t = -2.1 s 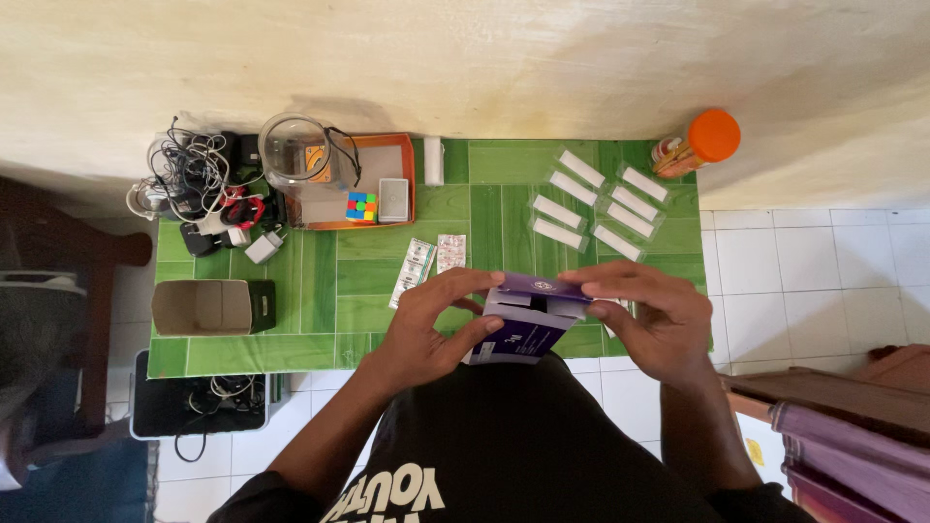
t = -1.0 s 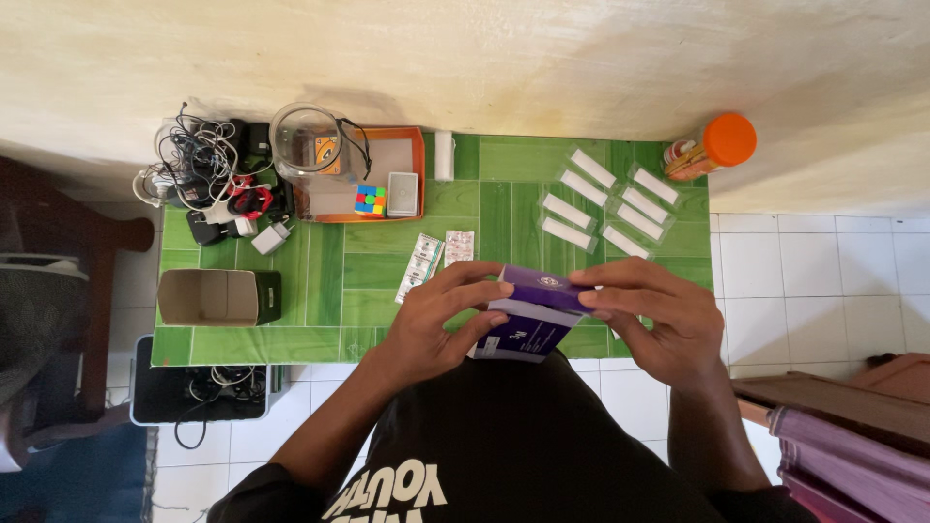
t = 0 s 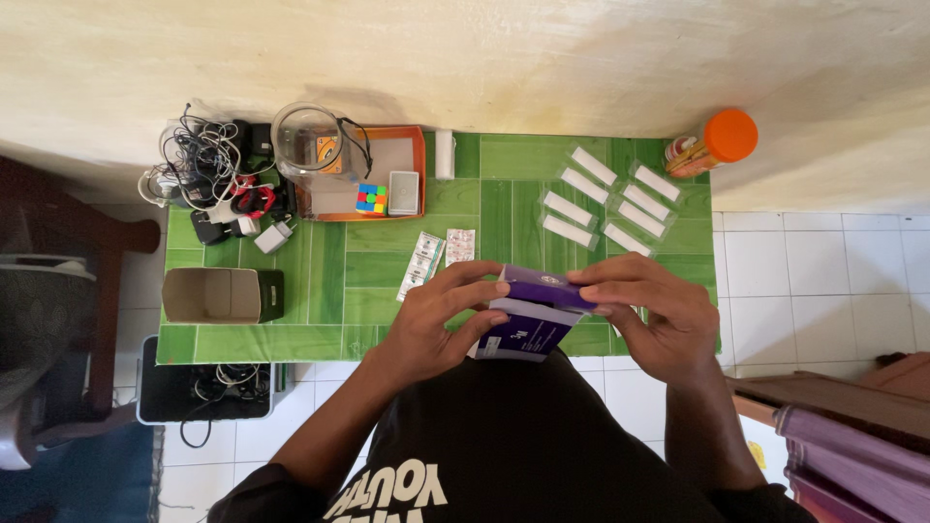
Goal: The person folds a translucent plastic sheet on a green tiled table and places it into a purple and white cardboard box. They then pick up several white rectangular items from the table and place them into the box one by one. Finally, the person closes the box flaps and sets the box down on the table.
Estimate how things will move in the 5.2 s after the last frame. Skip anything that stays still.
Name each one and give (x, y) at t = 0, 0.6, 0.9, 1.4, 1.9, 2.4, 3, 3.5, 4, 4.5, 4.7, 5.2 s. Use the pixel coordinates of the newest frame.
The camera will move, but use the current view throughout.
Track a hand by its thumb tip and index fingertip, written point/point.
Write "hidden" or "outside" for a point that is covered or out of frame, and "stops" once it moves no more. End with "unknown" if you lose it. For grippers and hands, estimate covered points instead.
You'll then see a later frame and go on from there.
purple and white cardboard box: (530, 314) (530, 313) (528, 312) (528, 283) (555, 264) (544, 273) (532, 296) (532, 318) (531, 320) (525, 323) (523, 318) (525, 301)
left hand: (503, 319)/(507, 286) (503, 319)/(503, 290) (500, 313)/(501, 286) (550, 316)/(516, 240) (547, 324)/(534, 266) (543, 336)/(527, 272) (503, 348)/(497, 302) (509, 366)/(519, 302) (510, 368)/(525, 304) (518, 367)/(527, 298) (521, 365)/(526, 291) (527, 351)/(523, 277)
right hand: (590, 302)/(585, 290) (590, 300)/(583, 290) (586, 294)/(580, 285) (572, 276)/(569, 258) (597, 262)/(607, 241) (594, 270)/(612, 262) (535, 340)/(559, 299) (553, 369)/(586, 257) (538, 378)/(570, 273) (518, 362)/(542, 284) (514, 350)/(547, 281) (547, 323)/(557, 280)

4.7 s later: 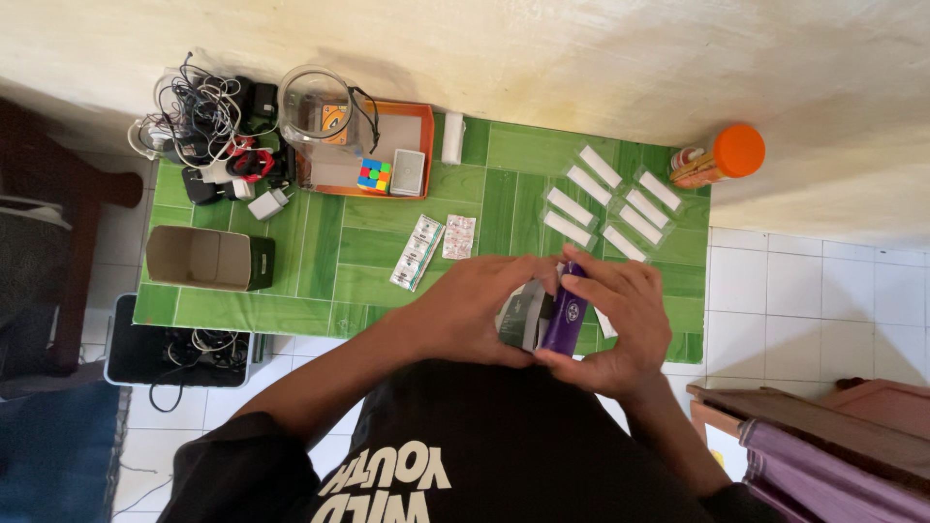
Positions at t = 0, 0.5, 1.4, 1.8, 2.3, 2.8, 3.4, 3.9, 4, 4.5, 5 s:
purple and white cardboard box: (542, 314) (545, 297) (544, 298) (552, 310) (561, 342) (560, 342) (557, 266) (555, 262) (543, 254) (536, 255) (549, 272)
left hand: (533, 360)/(549, 287) (540, 347)/(547, 272) (540, 344)/(548, 261) (545, 359)/(555, 281) (547, 378)/(575, 308) (548, 377)/(574, 297) (565, 323)/(564, 226) (516, 339)/(521, 230) (527, 321)/(511, 220) (490, 246)/(498, 221) (534, 325)/(520, 263)
right hand: (531, 345)/(572, 279) (565, 321)/(583, 280) (553, 338)/(556, 312) (580, 309)/(592, 275) (592, 323)/(592, 303) (584, 323)/(582, 302) (570, 296)/(588, 247) (623, 244)/(602, 245) (599, 249)/(577, 250) (568, 263)/(568, 243) (586, 261)/(586, 247)

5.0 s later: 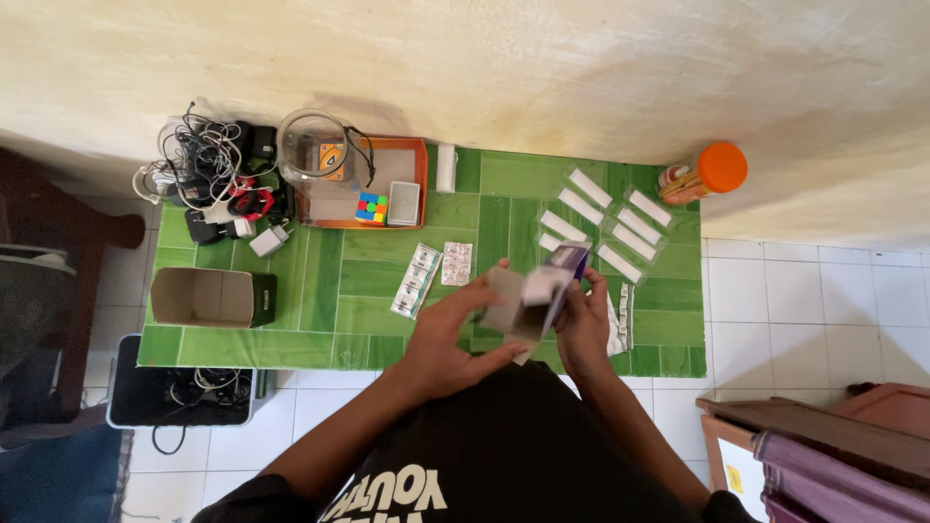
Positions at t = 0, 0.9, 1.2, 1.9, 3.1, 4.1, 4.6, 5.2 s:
purple and white cardboard box: (538, 296) (504, 315) (517, 321) (533, 338) (635, 343) (659, 331) (660, 330) (653, 328)
white strip in clear wrapper: (619, 263) (619, 263) (619, 263) (619, 263) (647, 263) (665, 342) hidden hidden
white strip in clear wrapper: (634, 241) (634, 241) (634, 241) (634, 241) (634, 241) (634, 241) (634, 241) (597, 253)
left hand: (522, 351)/(505, 292) (525, 370)/(512, 270) (527, 369)/(524, 281) (558, 371)/(532, 300) (651, 336)/(632, 296) (657, 327)/(659, 287) (656, 331)/(661, 288) (648, 328)/(653, 285)
right hand: (575, 283)/(575, 269) (520, 324)/(516, 291) (503, 364)/(541, 276) (607, 304)/(625, 282) (696, 284)/(695, 275) (700, 347)/(707, 348) (687, 279)/(682, 282) (600, 273)/(615, 269)

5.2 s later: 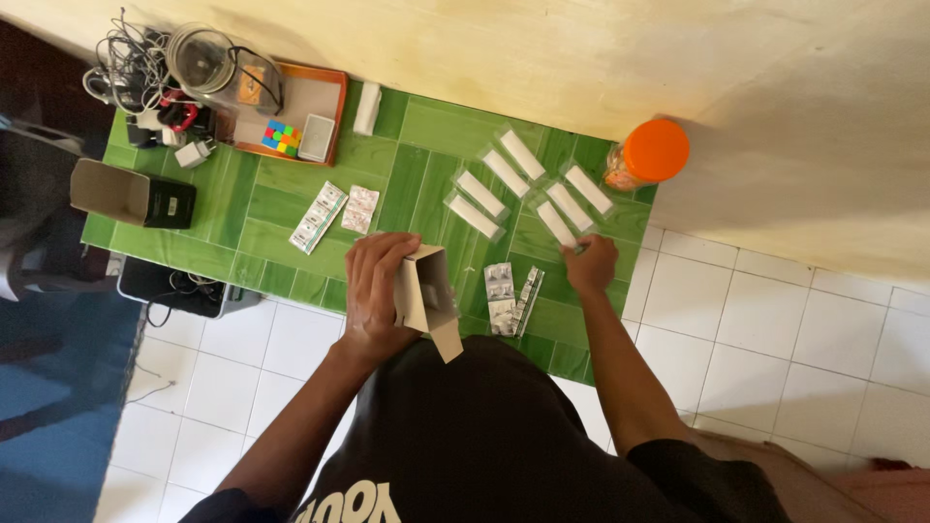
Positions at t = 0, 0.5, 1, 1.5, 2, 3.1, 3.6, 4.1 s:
purple and white cardboard box: (424, 292) (422, 294) (402, 290) (406, 297) (406, 295) (395, 287) (404, 285) (405, 286)
white strip in clear wrapper: (557, 225) (552, 234) (499, 258) (456, 316) hidden hidden hidden hidden
white strip in clear wrapper: (570, 206) (570, 206) (570, 206) (570, 206) (570, 206) (533, 240) (458, 307) hidden
left hand: (443, 294)/(412, 241) (439, 291)/(403, 242) (435, 277)/(383, 244) (435, 277)/(389, 251) (430, 279)/(390, 249) (433, 271)/(382, 244) (446, 271)/(391, 244) (444, 273)/(391, 245)
right hand: (561, 248)/(579, 247) (557, 257)/(568, 254) (549, 277)/(559, 267) (497, 351)/(498, 337) (559, 253)/(558, 251) (569, 261)/(578, 263) (491, 330)/(514, 332) (469, 357)/(495, 319)

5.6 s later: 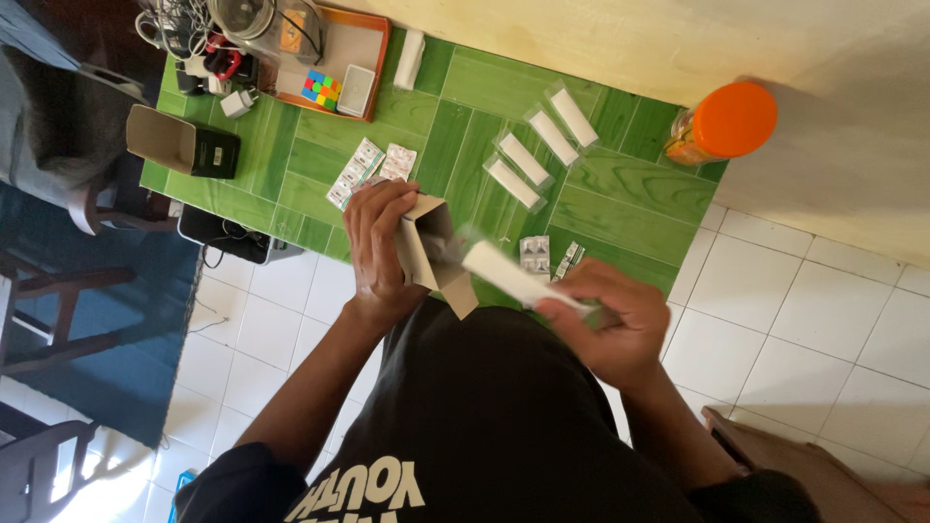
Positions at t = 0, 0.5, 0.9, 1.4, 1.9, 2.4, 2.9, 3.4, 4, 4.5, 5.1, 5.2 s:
purple and white cardboard box: (430, 247) (440, 259) (409, 260) (373, 255) (392, 223) (393, 239) (389, 248) (396, 254) (376, 251) (360, 234) (368, 228) (372, 227)
white strip in clear wrapper: (511, 278) (460, 278) hidden hidden hidden hidden hidden hidden hidden hidden hidden hidden
white strip in clear wrapper: (513, 183) (513, 183) (513, 183) (490, 169) (449, 200) (465, 222) (434, 270) hidden hidden hidden hidden hidden
white strip in clear wrapper: (523, 160) (523, 160) (523, 160) (523, 160) (523, 160) (523, 160) (523, 160) (523, 160) (514, 160) (503, 165) (398, 263) (392, 264)
left hand: (454, 231)/(408, 196) (450, 249)/(420, 209) (437, 241)/(384, 212) (415, 236)/(347, 211) (408, 224)/(374, 174) (414, 220)/(371, 189) (439, 239)/(375, 208) (441, 244)/(380, 211) (422, 240)/(355, 200) (413, 226)/(337, 185) (426, 226)/(350, 184) (427, 228)/(353, 187)
right hand: (547, 304)/(550, 290) (499, 282)/(503, 251) (531, 188)/(546, 188) (515, 200)/(527, 200) (522, 257)/(521, 254) (521, 285)/(532, 291) (438, 318)/(460, 317) (489, 269)/(490, 278) (521, 187)/(538, 188) (502, 227)/(517, 199) (436, 336)/(430, 304) (437, 332)/(428, 299)

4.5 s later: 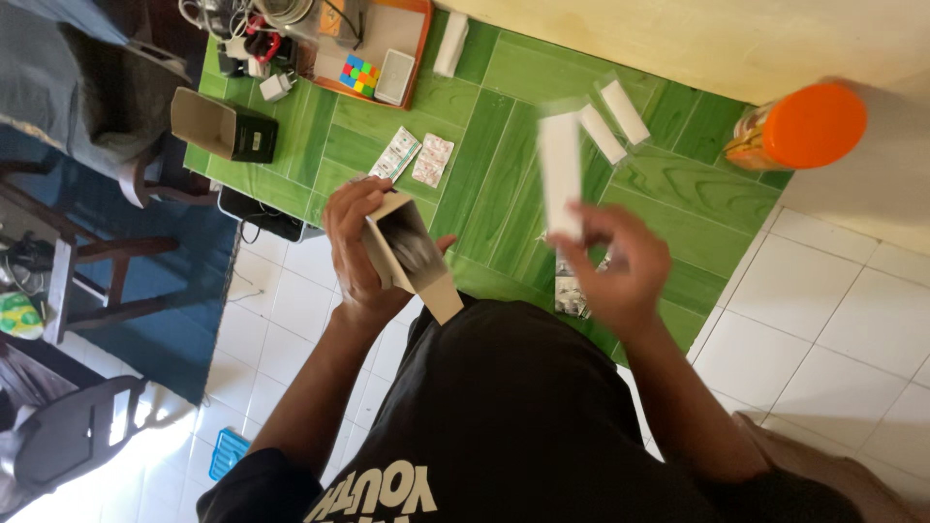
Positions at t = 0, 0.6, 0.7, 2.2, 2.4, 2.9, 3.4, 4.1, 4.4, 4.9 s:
purple and white cardboard box: (404, 245) (413, 240) (418, 240) (462, 273) (473, 279) (470, 271) (440, 266) (404, 238) (379, 227) (358, 212)
white strip in clear wrapper: (561, 171) (447, 284) (441, 286) (488, 303) (490, 293) hidden hidden hidden hidden hidden
pair of white strips in clear wrappers: (613, 122) (613, 122) (613, 122) (613, 122) (613, 122) (613, 122) (617, 112) (518, 235) (417, 246) (350, 225)
left hand: (459, 235)/(383, 194) (474, 237)/(398, 195) (475, 240)/(401, 199) (489, 265)/(454, 224) (494, 280)/(471, 228) (486, 265)/(459, 218) (457, 257)/(415, 218) (439, 226)/(374, 185) (411, 228)/(357, 166) (375, 226)/(351, 154)
right hand: (555, 239)/(574, 210) (481, 360)/(477, 329) (482, 356)/(475, 324) (499, 322)/(485, 291) (485, 316)/(495, 259) (525, 253)/(543, 233) (611, 139)/(645, 109) (560, 263)/(570, 229) (472, 255)/(475, 228) (378, 226)/(389, 222)

